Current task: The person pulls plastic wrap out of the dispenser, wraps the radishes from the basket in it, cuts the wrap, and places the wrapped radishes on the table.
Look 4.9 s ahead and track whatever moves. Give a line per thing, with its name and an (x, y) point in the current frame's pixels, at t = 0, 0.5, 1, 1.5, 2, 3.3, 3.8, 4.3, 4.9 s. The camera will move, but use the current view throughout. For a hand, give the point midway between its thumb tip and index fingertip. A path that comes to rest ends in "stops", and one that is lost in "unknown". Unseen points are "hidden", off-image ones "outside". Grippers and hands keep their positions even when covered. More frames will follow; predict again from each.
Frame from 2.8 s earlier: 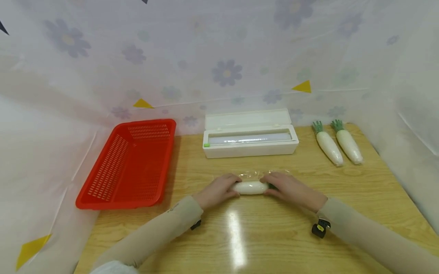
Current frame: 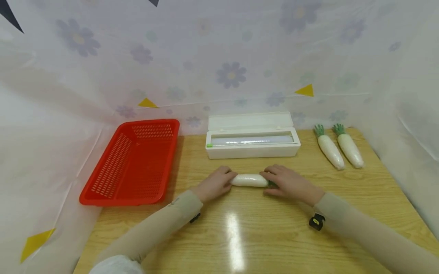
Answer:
left hand: (237, 181) (238, 176) (238, 181) (240, 182) (237, 180) (229, 182) (227, 176) (235, 172) (240, 178)

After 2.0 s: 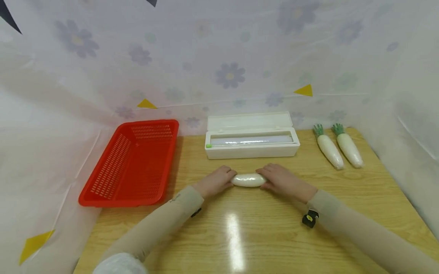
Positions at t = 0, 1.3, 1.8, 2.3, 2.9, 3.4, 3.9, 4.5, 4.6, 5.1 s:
left hand: (237, 180) (229, 182) (226, 177) (234, 173) (239, 178) (241, 179) (240, 177) (237, 177) stops
right hand: (260, 179) (262, 181) (261, 181) (262, 182) (262, 181) (262, 182) (267, 179) (282, 179) stops

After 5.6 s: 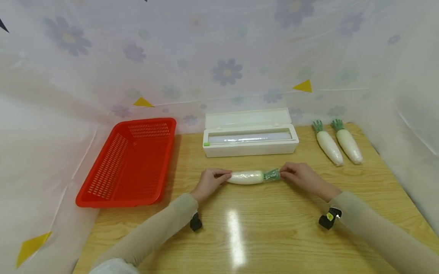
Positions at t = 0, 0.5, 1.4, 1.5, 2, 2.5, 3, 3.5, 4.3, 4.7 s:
white radish in plastic wrap: (250, 177) (250, 177) (251, 181) (251, 182) (254, 185) (254, 189) (257, 194) (263, 194) (272, 193) (289, 176)
left hand: (234, 175) (235, 174) (238, 181) (239, 183) (243, 189) (248, 189) (255, 191) (259, 192) (244, 186) (228, 180)
right hand: (283, 174) (282, 174) (281, 177) (280, 178) (279, 180) (280, 178) (268, 185) (267, 187) (273, 190) (293, 173)

